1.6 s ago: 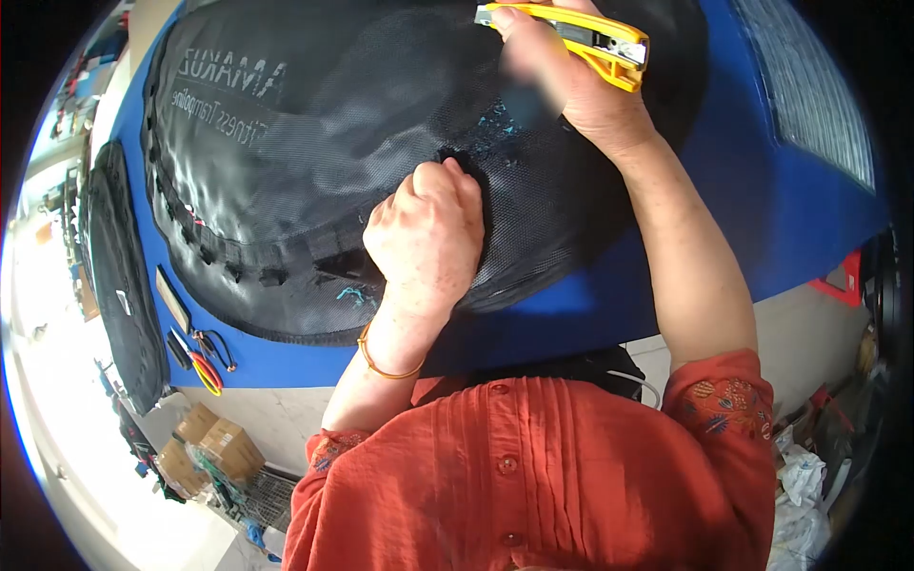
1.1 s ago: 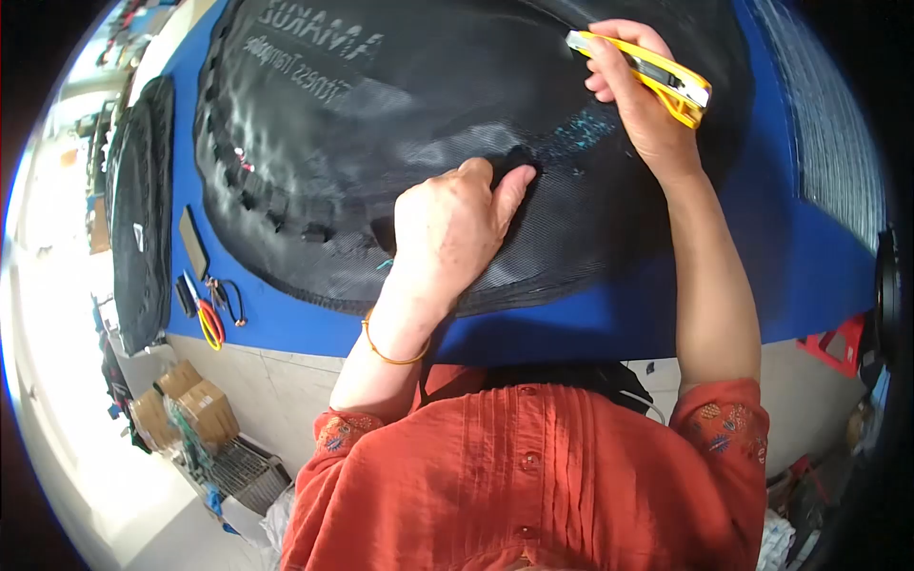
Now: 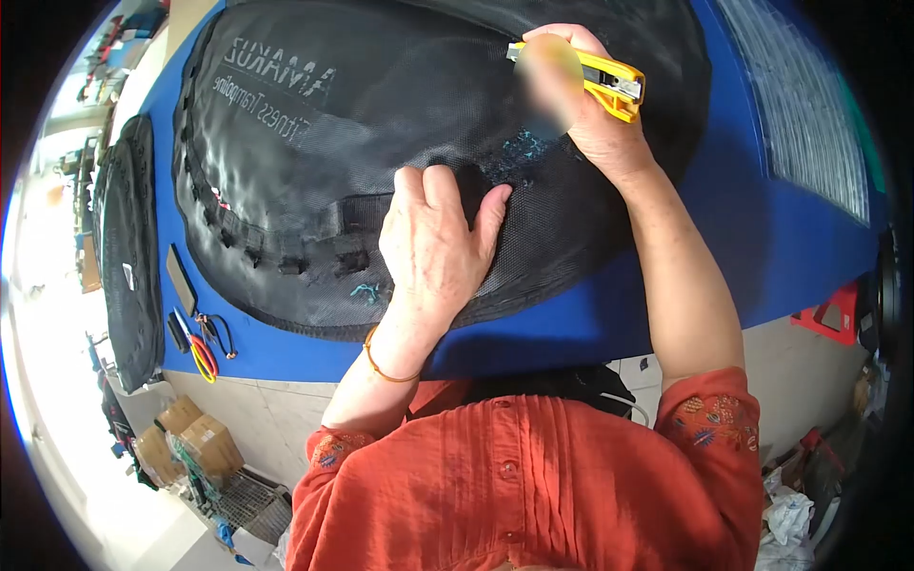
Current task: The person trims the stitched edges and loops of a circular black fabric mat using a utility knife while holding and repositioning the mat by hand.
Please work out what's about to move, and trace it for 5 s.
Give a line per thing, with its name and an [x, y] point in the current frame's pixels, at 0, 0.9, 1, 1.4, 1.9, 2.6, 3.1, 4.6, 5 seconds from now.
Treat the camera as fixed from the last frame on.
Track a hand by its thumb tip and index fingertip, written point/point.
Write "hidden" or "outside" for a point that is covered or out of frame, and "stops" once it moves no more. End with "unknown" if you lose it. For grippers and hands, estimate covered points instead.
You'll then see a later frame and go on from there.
yellow utility knife: [594, 74] [573, 96] [562, 107] [548, 122] [553, 125] [553, 124] [553, 119] [573, 113] [583, 207]
round black trampoline mat: [426, 114] [406, 107] [404, 108] [400, 110] [407, 111] [413, 111] [415, 113] [400, 109] [382, 114]
left hand: [504, 194]/[449, 195] [463, 182]/[450, 198] [460, 185]/[447, 201] [457, 185]/[444, 201] [461, 185]/[446, 199] [460, 185]/[445, 201] [460, 183]/[445, 202] [459, 192]/[444, 198] [464, 190]/[453, 199]
right hand: [525, 58]/[525, 44] [514, 109]/[505, 101] [502, 129]/[497, 119] [487, 155]/[486, 143] [489, 151]/[488, 147] [492, 150]/[491, 146] [503, 163]/[510, 162] [508, 106]/[505, 111] [527, 175]/[526, 166]

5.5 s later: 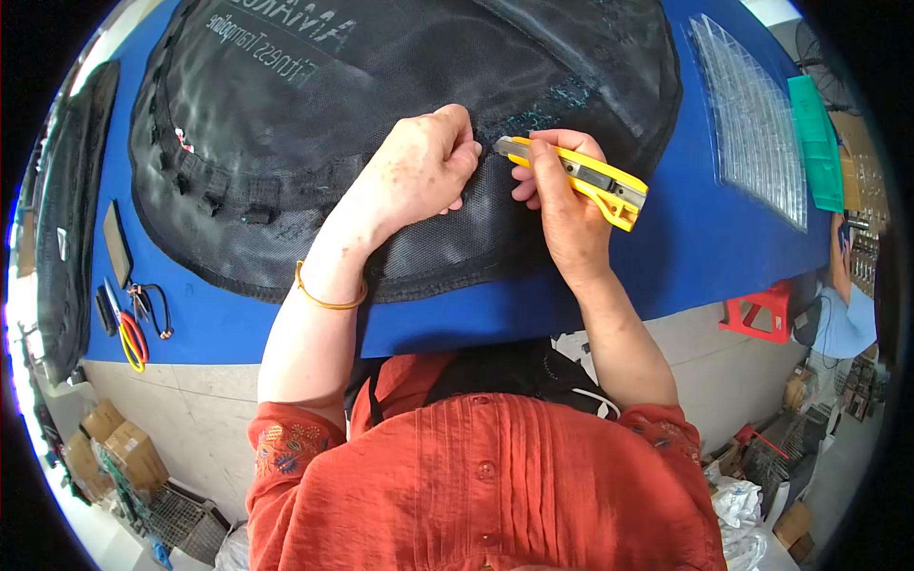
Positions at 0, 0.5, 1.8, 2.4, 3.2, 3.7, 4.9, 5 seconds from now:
round black trampoline mat: [403, 66] [414, 66] stops

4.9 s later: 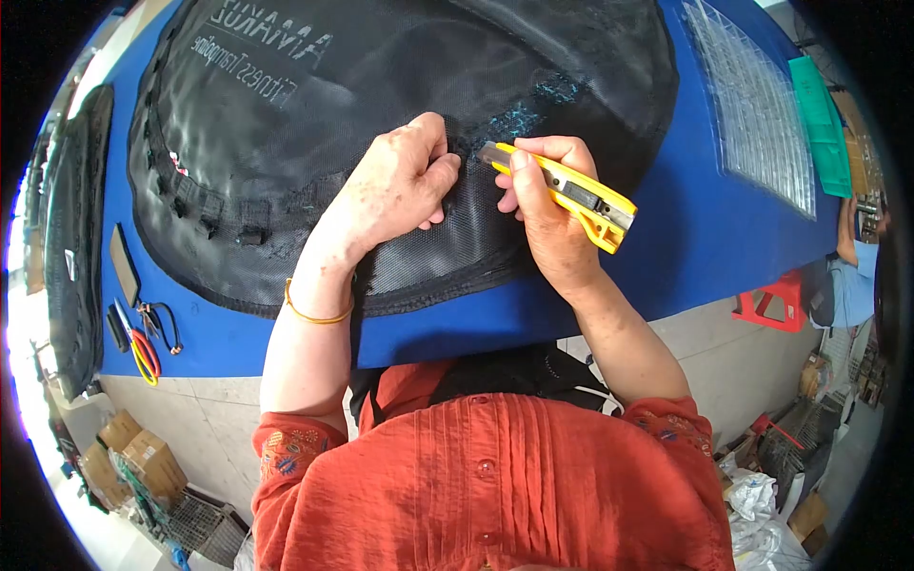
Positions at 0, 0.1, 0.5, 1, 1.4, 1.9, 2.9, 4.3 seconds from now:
yellow utility knife: [568, 188] [570, 189] [563, 183] [561, 189] [554, 189] [550, 192] [555, 190] [555, 186]
right hand: [517, 155]/[521, 146] [521, 155]/[523, 145] [510, 153]/[515, 144] [508, 158]/[515, 152] [501, 158]/[508, 153] [498, 165]/[506, 155] [503, 161]/[508, 155] [503, 156]/[511, 146]

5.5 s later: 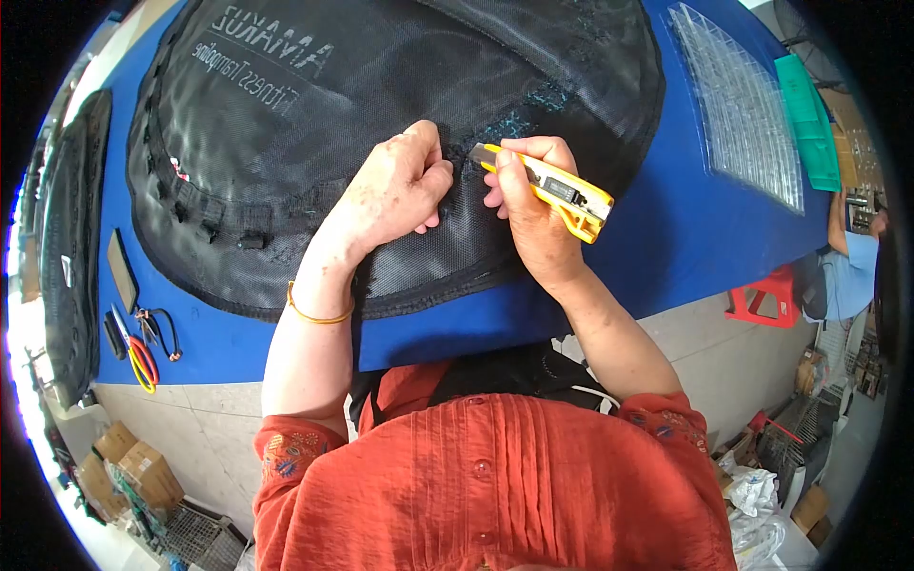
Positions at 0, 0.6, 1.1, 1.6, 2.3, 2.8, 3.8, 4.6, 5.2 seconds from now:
yellow utility knife: [548, 186] [543, 184] [545, 185] [547, 184] [567, 53] [542, 65] [540, 71] stops
round black trampoline mat: [388, 86] [389, 86] [390, 87] [388, 89] [339, 93] [308, 79] [316, 49] [371, 39] [428, 35]
left hand: [446, 167]/[433, 175] [448, 165]/[432, 175] [445, 166]/[431, 176] [449, 165]/[432, 175] [452, 169]/[427, 177] [450, 178]/[432, 172] [459, 176]/[430, 183] [458, 177]/[431, 179] [453, 184]/[430, 180]
right hand: [503, 156]/[507, 146] [498, 157]/[500, 145] [494, 157]/[498, 148] [497, 157]/[502, 151] [529, 26]/[525, 29] [503, 45]/[497, 46] [491, 53]/[491, 51] [487, 59]/[487, 55] [483, 58]/[491, 58]

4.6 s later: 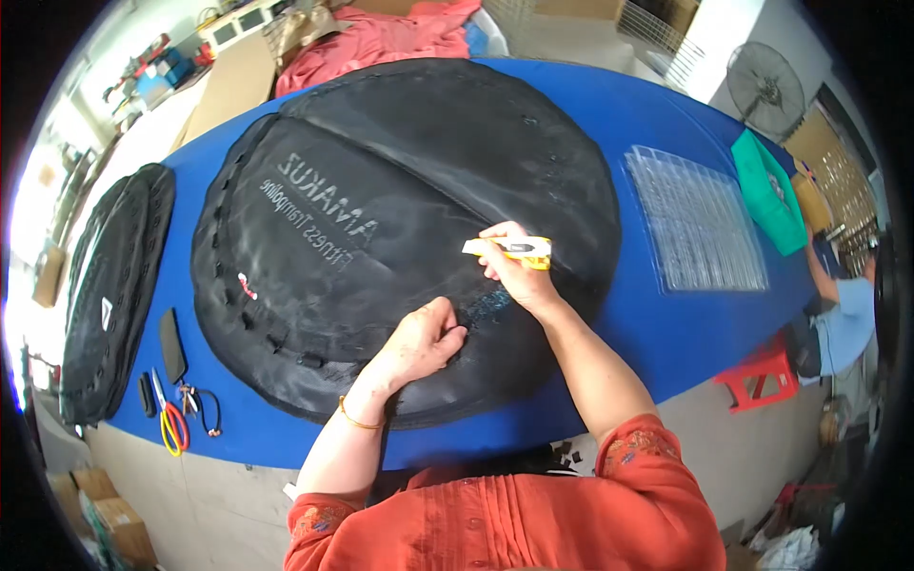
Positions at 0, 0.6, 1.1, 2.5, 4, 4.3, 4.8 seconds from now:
yellow utility knife: [514, 248] [513, 250] [514, 254] [511, 262] [509, 279] stops
round black trampoline mat: [407, 228] [443, 225] [450, 234] [420, 241] [426, 262] stops
right hand: [482, 242]/[483, 238] [479, 243]/[485, 241] [480, 246]/[485, 243] [475, 253]/[477, 249] [471, 290]/[474, 293] [470, 294]/[473, 298] [470, 303]/[471, 299]

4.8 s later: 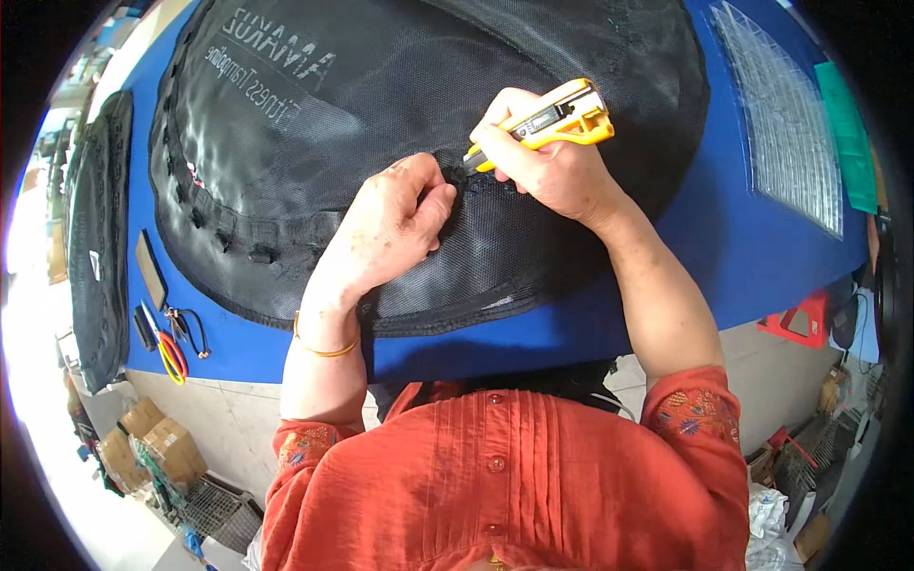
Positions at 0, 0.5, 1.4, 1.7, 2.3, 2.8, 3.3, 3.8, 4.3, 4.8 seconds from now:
yellow utility knife: [544, 121] [533, 127] [518, 125] stops
round black trampoline mat: [414, 94] [449, 51] [449, 34] stops
right hand: [483, 154]/[484, 148] [472, 138]/[491, 142] stops

